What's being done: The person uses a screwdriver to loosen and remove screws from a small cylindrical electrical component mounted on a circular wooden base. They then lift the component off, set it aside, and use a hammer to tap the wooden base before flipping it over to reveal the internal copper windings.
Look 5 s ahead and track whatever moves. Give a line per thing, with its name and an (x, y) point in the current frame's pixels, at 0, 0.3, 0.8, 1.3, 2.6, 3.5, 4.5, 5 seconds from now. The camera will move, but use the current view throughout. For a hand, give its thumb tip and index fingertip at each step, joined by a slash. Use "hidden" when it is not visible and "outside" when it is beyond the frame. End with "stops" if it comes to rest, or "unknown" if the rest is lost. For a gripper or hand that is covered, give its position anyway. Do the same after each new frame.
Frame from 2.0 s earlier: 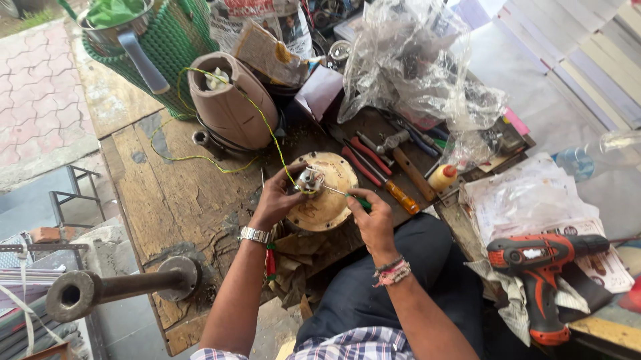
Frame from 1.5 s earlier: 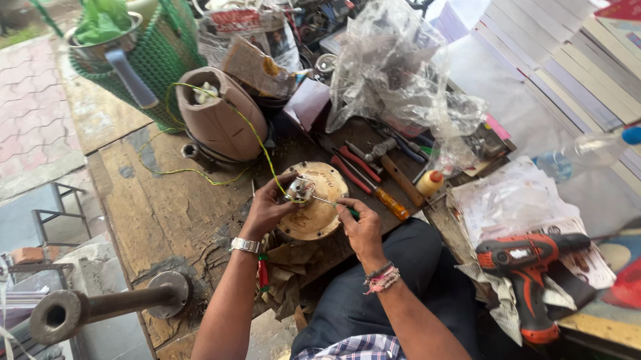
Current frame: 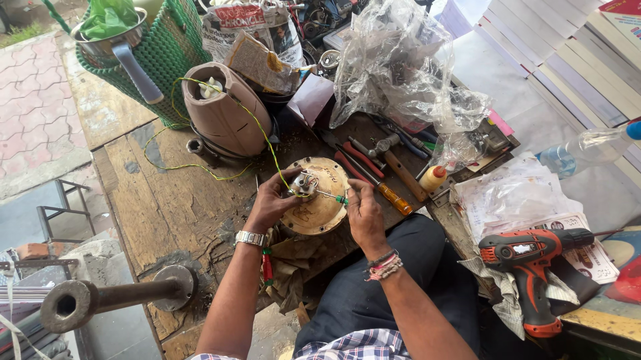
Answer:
right hand: (349, 192)/(351, 183) (352, 194)/(359, 180) (349, 193)/(353, 179) (343, 200)/(349, 181) (341, 203)/(342, 198) (342, 201)/(340, 201) (343, 198)/(349, 183) (344, 201)/(351, 183)

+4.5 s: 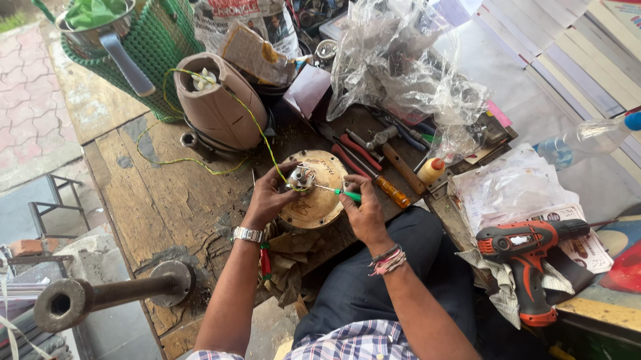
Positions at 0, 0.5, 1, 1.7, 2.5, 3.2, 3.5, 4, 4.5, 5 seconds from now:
green-handled screwdriver: (340, 192) (341, 195) (343, 189) (336, 177) (352, 170) (344, 161) (355, 173) (334, 180) (338, 180) (347, 195)
right hand: (338, 193)/(344, 178) (339, 196)/(346, 177) (352, 196)/(350, 183) (324, 176)/(327, 170) (334, 170)/(332, 167) (323, 170)/(322, 171) (339, 166)/(341, 172) (323, 182)/(332, 175) (330, 179)/(337, 175) (344, 201)/(349, 189)

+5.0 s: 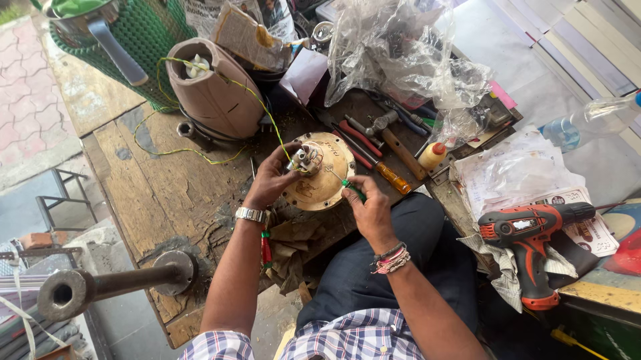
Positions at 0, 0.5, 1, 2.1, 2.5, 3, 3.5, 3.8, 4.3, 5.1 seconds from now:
green-handled screwdriver: (347, 184) (340, 166) (340, 165) (337, 165) (346, 160) (347, 163) (348, 169) (346, 166) (339, 195) (342, 186)
right hand: (343, 190)/(349, 178) (325, 169)/(331, 164) (331, 162)/(337, 161) (324, 162)/(335, 161) (332, 161)/(340, 156) (335, 162)/(344, 159) (330, 161)/(337, 159) (331, 162)/(337, 157) (338, 199)/(345, 191) (344, 185)/(342, 184)

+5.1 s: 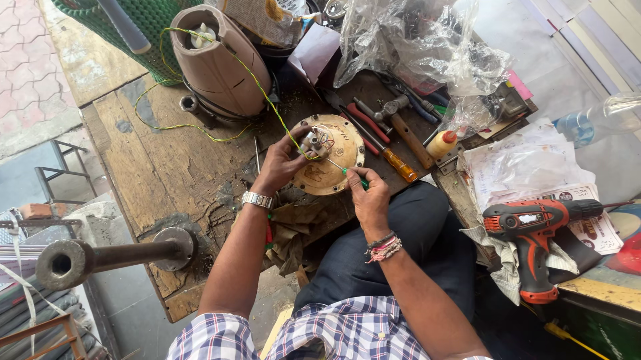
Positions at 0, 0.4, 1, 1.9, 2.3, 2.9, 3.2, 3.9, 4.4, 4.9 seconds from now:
green-handled screwdriver: (347, 172) (343, 173) (342, 177) (346, 170) (346, 182) (344, 145) (347, 156) (355, 185) (340, 161) (339, 163)
small white cylindrical capacitor: (307, 142) (307, 143) (304, 148) (305, 145) (306, 145) (309, 145) (309, 147) (304, 155) stops
left hand: (315, 156)/(310, 127) (315, 157)/(308, 130) (313, 159)/(307, 132) (314, 156)/(305, 129) (314, 156)/(306, 129) (316, 157)/(313, 129) (316, 160)/(311, 130) (313, 157)/(310, 140) stops
right hand: (348, 172)/(347, 171) (353, 168)/(343, 177) (339, 181)/(341, 172) (344, 172)/(357, 152) (352, 171)/(348, 161) (336, 143)/(344, 138) (350, 138)/(353, 132) (338, 186)/(337, 180) (324, 156)/(337, 149) (328, 162)/(338, 154)

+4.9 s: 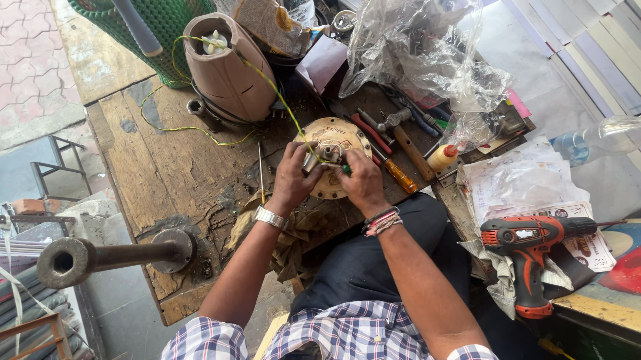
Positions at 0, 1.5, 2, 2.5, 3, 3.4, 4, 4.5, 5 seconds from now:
green-handled screwdriver: (344, 168) (361, 167) (395, 159) (371, 160) (369, 162) (374, 158) (361, 164) (381, 156) (375, 160)
small white cylindrical capacitor: (311, 162) (314, 158) (316, 158) (315, 158) (312, 154) (308, 154) (302, 153) stops
left hand: (322, 167)/(312, 144) (325, 162)/(322, 143) (328, 160)/(325, 146) (325, 159)/(323, 142) (330, 164)/(319, 137) (343, 154)/(350, 152) (350, 146)/(350, 144) stops
right hand: (333, 167)/(343, 159) (345, 161)/(343, 164) (378, 152)/(377, 154) (352, 160)/(345, 163) (353, 159)/(352, 158) (357, 155)/(356, 156) (357, 153)/(361, 148) (364, 146)/(358, 148) (363, 152)/(366, 146)

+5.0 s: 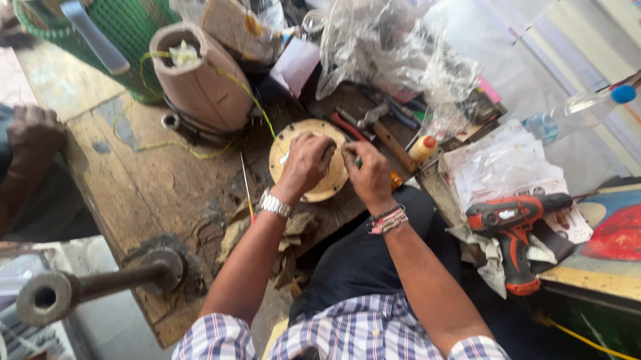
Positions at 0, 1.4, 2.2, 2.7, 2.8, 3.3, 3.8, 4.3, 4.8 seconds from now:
green-handled screwdriver: (358, 161) (360, 167) (352, 159) (362, 147) (362, 147) (356, 151) (357, 164) (369, 189) (391, 184)
left hand: (333, 150)/(331, 149) (331, 146)/(328, 133) (331, 147)/(332, 139) (331, 146)/(329, 140) (331, 147)/(328, 142) (331, 150)/(328, 144) (333, 150)/(332, 146) (299, 160)/(285, 140) (304, 172)/(298, 144)
right hand: (346, 154)/(348, 148) (342, 163)/(343, 159) (338, 151)/(340, 149) (347, 142)/(340, 156) (347, 141)/(341, 157) (345, 150)/(346, 148) (336, 159)/(340, 156) (353, 179)/(353, 174) (375, 185)/(378, 177)

